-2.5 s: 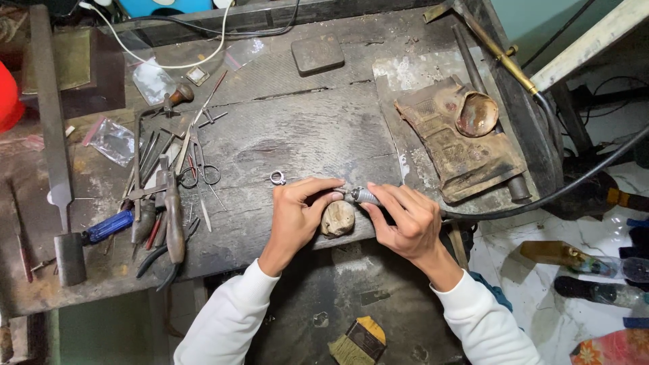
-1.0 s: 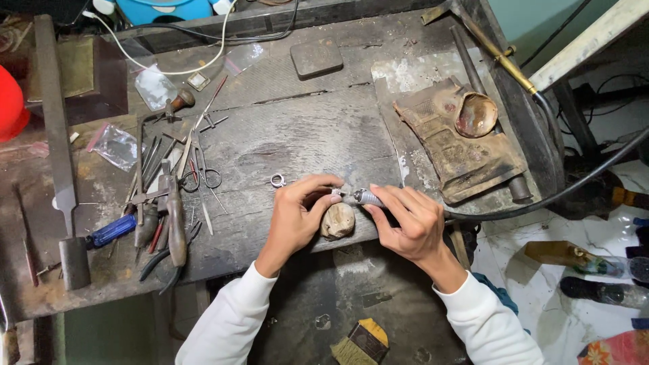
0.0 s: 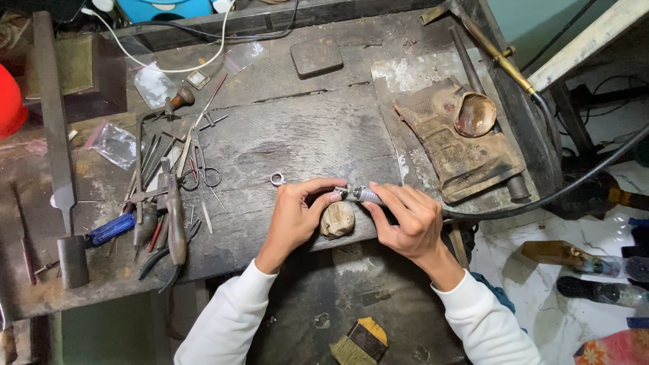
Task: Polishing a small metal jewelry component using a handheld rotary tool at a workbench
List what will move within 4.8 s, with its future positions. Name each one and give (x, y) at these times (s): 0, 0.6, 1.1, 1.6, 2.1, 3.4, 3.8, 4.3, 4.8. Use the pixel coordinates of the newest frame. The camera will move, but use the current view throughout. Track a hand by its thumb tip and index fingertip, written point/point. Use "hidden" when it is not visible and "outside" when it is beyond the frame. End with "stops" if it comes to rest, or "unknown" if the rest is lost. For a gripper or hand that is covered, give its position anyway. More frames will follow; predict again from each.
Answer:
rotary tool handpiece with black cable: (369, 195) (370, 195) (369, 196) (369, 196) (370, 195) (371, 197) (371, 198) (371, 197) (382, 189)
right hand: (366, 199)/(370, 187) (367, 199)/(370, 187) (366, 201)/(368, 187) (365, 201)/(369, 188) (367, 200)/(370, 187) (367, 203)/(370, 190) (367, 203)/(371, 190) (367, 201)/(371, 188) (377, 193)/(385, 180)

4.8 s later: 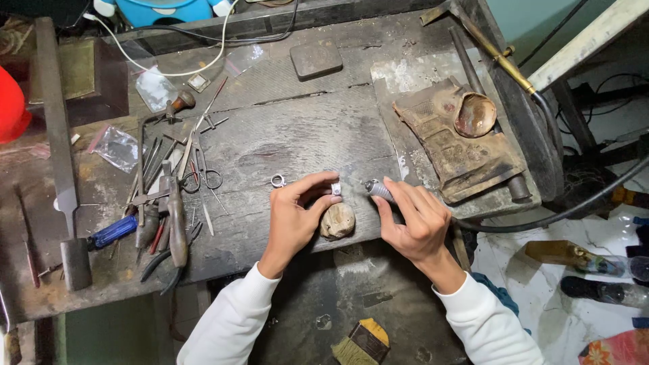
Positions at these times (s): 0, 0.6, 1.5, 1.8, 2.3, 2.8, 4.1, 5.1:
small silver ring: (336, 189) (333, 189) (334, 186) (332, 184) (337, 189) (340, 191) (326, 177) (343, 192)
rotary tool handpiece with black cable: (382, 191) (380, 189) (380, 189) (379, 196) (372, 200) (369, 204) (388, 199) (370, 205)
left hand: (342, 197)/(338, 175) (340, 197)/(333, 174) (338, 193)/(334, 171) (335, 192)/(334, 171) (339, 196)/(337, 179) (342, 197)/(342, 179) (320, 178)/(328, 167) (346, 197)/(349, 187)
right hand: (377, 194)/(385, 181) (373, 192)/(382, 179) (374, 193)/(382, 178) (376, 201)/(379, 189) (369, 205)/(369, 194) (367, 209)/(367, 199) (383, 202)/(384, 191) (369, 210)/(369, 199)

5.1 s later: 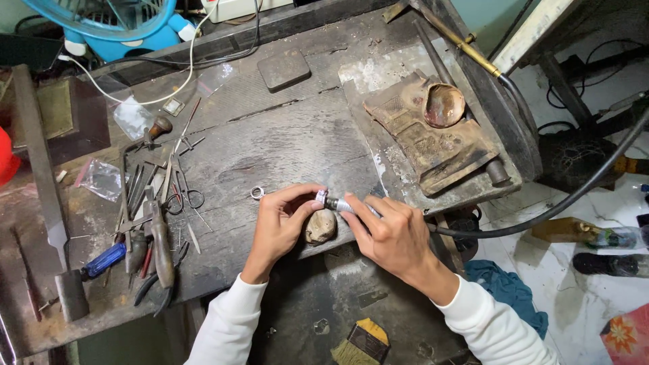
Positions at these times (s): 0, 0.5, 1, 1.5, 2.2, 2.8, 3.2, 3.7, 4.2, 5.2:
left hand: (324, 202)/(326, 191) (323, 201)/(325, 190) (323, 202)/(325, 192) (317, 200)/(315, 183) (319, 202)/(313, 195) (321, 202)/(315, 198) (320, 199)/(322, 183) (319, 200)/(323, 185) (322, 201)/(315, 198) (319, 200)/(325, 187)

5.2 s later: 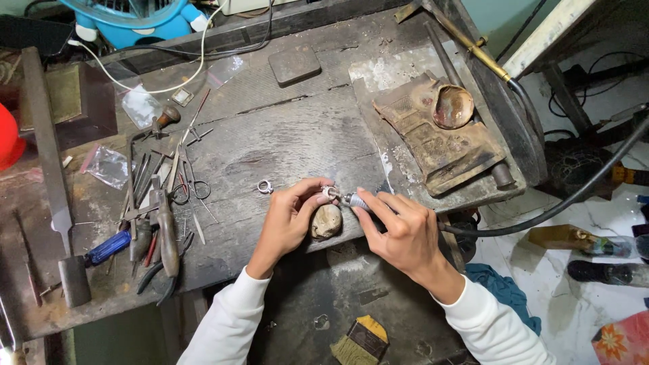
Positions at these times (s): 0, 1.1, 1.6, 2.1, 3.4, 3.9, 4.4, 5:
left hand: (327, 196)/(333, 184) (326, 198)/(321, 194) (326, 196)/(323, 177) (328, 198)/(326, 179) (329, 199)/(328, 181) (330, 198)/(335, 182) (329, 199)/(330, 183) (330, 202)/(325, 190)

